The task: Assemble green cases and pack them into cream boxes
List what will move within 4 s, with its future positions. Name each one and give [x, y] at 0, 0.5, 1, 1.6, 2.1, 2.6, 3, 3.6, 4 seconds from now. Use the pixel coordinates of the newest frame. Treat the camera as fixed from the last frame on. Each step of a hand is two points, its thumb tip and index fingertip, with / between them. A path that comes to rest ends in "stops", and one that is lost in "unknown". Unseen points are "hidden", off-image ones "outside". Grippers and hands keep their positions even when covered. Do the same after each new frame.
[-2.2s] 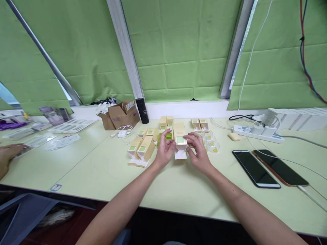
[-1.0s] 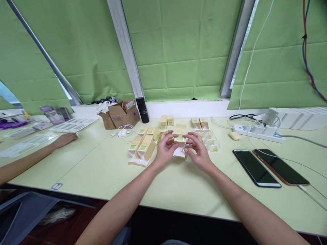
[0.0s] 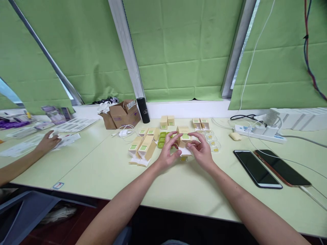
left hand: [183, 152]/[183, 135] [186, 154]/[182, 134] [181, 147]/[178, 135] [180, 145]/[177, 137] [180, 145]/[177, 138] [182, 147]/[178, 137] [182, 146]/[178, 138] stops

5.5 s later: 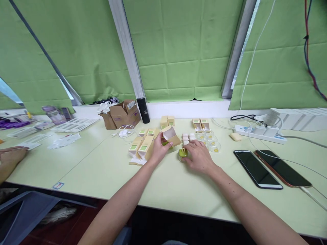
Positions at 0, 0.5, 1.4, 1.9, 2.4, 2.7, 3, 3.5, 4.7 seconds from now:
cream box with green label: [171, 137] [179, 149] [180, 150] [181, 152] [180, 153] [180, 154] [180, 154] [181, 154] [181, 157]
assembled green case with gold ring: [183, 153] [189, 149] [190, 149] [190, 150] [190, 150] [190, 150] [190, 150] [193, 135] [183, 147]
left hand: [174, 142]/[169, 135] [177, 154]/[176, 145] [176, 142]/[178, 141] [177, 141]/[177, 140] [174, 145]/[177, 137] [171, 150]/[177, 138] stops
right hand: [184, 158]/[183, 151] [191, 154]/[192, 151] [191, 154]/[192, 151] [191, 154]/[192, 151] [192, 154]/[192, 151] [192, 154]/[192, 151] [192, 155]/[192, 150] [194, 138]/[195, 131] [185, 152]/[183, 145]

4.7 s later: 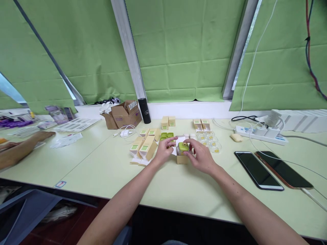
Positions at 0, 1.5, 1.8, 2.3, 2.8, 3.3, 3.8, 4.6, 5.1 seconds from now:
left hand: [172, 151]/[178, 138] [173, 150]/[179, 138] [173, 149]/[179, 138] [174, 148]/[179, 139] [179, 149]/[179, 139] [182, 150]/[179, 140] stops
right hand: [186, 152]/[184, 145] [185, 149]/[182, 150] [192, 146]/[188, 144] [193, 146]/[189, 142] [191, 147]/[189, 142] [191, 148]/[190, 141] [185, 148]/[188, 141] [183, 150]/[186, 142] [183, 150]/[186, 142]

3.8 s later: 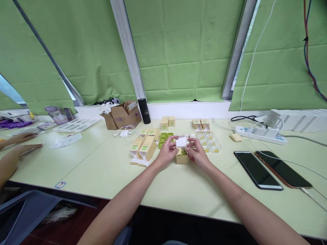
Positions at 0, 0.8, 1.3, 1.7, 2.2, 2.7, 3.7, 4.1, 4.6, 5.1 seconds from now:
left hand: [181, 150]/[178, 140] [182, 150]/[176, 141] [182, 150]/[177, 145] [182, 150]/[178, 147] [177, 146]/[177, 145] [179, 147]/[180, 146] [179, 152]/[180, 147] [179, 150]/[180, 147] [175, 146]/[177, 144] [174, 146]/[177, 145]
right hand: [185, 148]/[188, 141] [183, 150]/[186, 142] [183, 150]/[186, 142] [187, 150]/[185, 144] [185, 151]/[186, 151] [187, 156]/[187, 156] [187, 158]/[187, 159] [189, 157]/[185, 151] [188, 158]/[183, 146] [193, 150]/[188, 142]

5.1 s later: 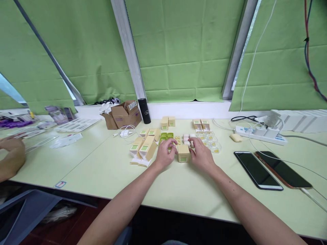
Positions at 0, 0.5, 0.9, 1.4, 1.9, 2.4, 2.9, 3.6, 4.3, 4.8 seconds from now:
cream box with green label: [183, 153] [184, 154] [184, 153] [181, 139] [172, 123] stops
left hand: [174, 146]/[177, 145] [178, 148]/[180, 144] [186, 156]/[187, 147] [181, 141]/[184, 132] [171, 124]/[174, 118] [172, 129]/[174, 123] [176, 133]/[176, 127] [177, 135]/[175, 126] [177, 132]/[174, 123] [163, 133]/[166, 132]
right hand: [193, 150]/[188, 142] [192, 158]/[191, 158] [191, 157]/[191, 158] stops

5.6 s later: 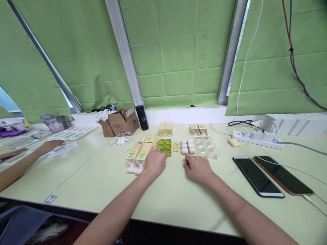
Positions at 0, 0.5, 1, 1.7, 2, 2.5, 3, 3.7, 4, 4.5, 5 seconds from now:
green case shell: [169, 153] [177, 156] [180, 155] [180, 149] [183, 147] [181, 150] [182, 149] [182, 152] [180, 151] [173, 144] [171, 143]
left hand: [165, 157]/[166, 161] [171, 163]/[174, 166] [176, 159]/[176, 147] [178, 154]/[177, 146] [182, 146]/[181, 151] [178, 145]/[178, 158] [179, 150]/[178, 156] [180, 156]/[181, 144] [179, 156]/[181, 146] [176, 150]/[171, 140] [175, 148]/[169, 139]
right hand: [186, 165]/[188, 164] [184, 163]/[182, 153] [182, 161]/[180, 151] [185, 157]/[185, 144] [187, 155]/[187, 144] [184, 156]/[183, 145] [182, 155]/[184, 145] [182, 154]/[183, 148] [183, 153]/[182, 148] [185, 159]/[181, 159] [181, 158]/[177, 156]

